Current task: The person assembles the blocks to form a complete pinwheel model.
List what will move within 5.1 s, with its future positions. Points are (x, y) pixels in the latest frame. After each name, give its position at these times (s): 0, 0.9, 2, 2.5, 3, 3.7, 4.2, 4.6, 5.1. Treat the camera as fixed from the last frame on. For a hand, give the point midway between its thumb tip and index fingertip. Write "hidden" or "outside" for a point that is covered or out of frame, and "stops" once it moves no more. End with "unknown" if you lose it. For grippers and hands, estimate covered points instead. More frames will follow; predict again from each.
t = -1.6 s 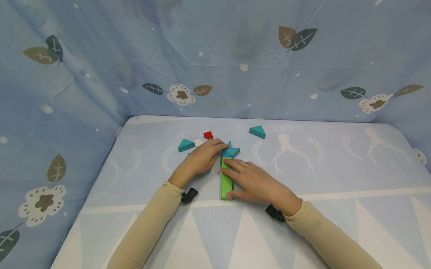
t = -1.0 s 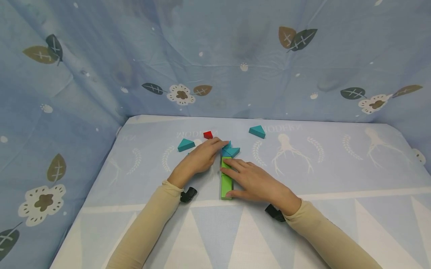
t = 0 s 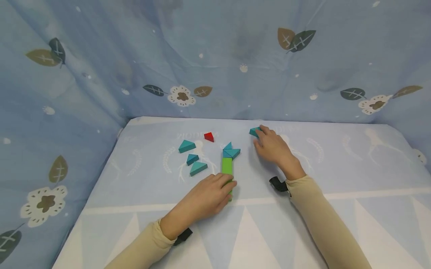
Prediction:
teal triangular block: (255, 132) (253, 135) (248, 134) (244, 134) (240, 133) (233, 133) (232, 133) (230, 133) (228, 134)
right hand: (254, 135) (255, 135) (247, 140) (242, 141) (240, 141) (233, 141) (231, 140) (230, 142) (228, 143)

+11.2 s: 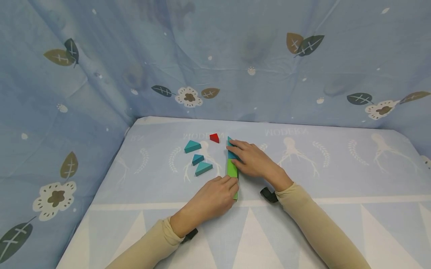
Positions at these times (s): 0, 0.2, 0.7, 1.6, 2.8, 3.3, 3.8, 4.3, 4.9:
left hand: (233, 194) (233, 194) (233, 194) (232, 194) (223, 169) (214, 144) (217, 145) (216, 143) (214, 142)
right hand: (227, 154) (228, 154) (228, 154) (228, 154) (227, 153) (228, 170) (226, 183) stops

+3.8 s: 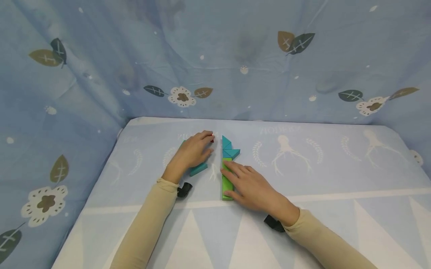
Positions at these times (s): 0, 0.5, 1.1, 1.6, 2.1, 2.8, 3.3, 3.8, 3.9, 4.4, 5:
small red triangular block: (212, 139) (212, 139) (211, 138) (214, 142) (215, 144) (218, 146) stops
left hand: (212, 144) (210, 142) (209, 142) (212, 145) (211, 146) (214, 147) (215, 148) (215, 149) (215, 149) (216, 149) (190, 138)

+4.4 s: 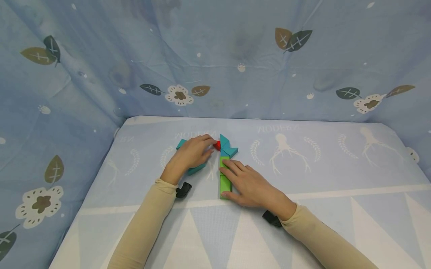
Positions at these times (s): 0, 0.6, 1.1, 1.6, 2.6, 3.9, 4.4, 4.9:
teal triangular block: (182, 143) (182, 143) (185, 145) (189, 146) (189, 146) (198, 147) (201, 148) (204, 149)
left hand: (214, 148) (188, 137) (179, 143) (184, 145) (183, 145) (193, 146) (196, 146) (198, 147)

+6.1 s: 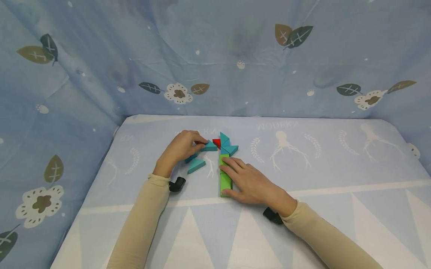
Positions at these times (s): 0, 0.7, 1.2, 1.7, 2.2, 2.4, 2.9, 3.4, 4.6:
teal triangular block: (196, 165) (196, 165) (196, 165) (196, 165) (196, 165) (196, 165) (197, 169) (196, 174) (193, 174)
left hand: (205, 145) (207, 145) (208, 145) (208, 145) (201, 141) (195, 152) (195, 170) (195, 175) (188, 161)

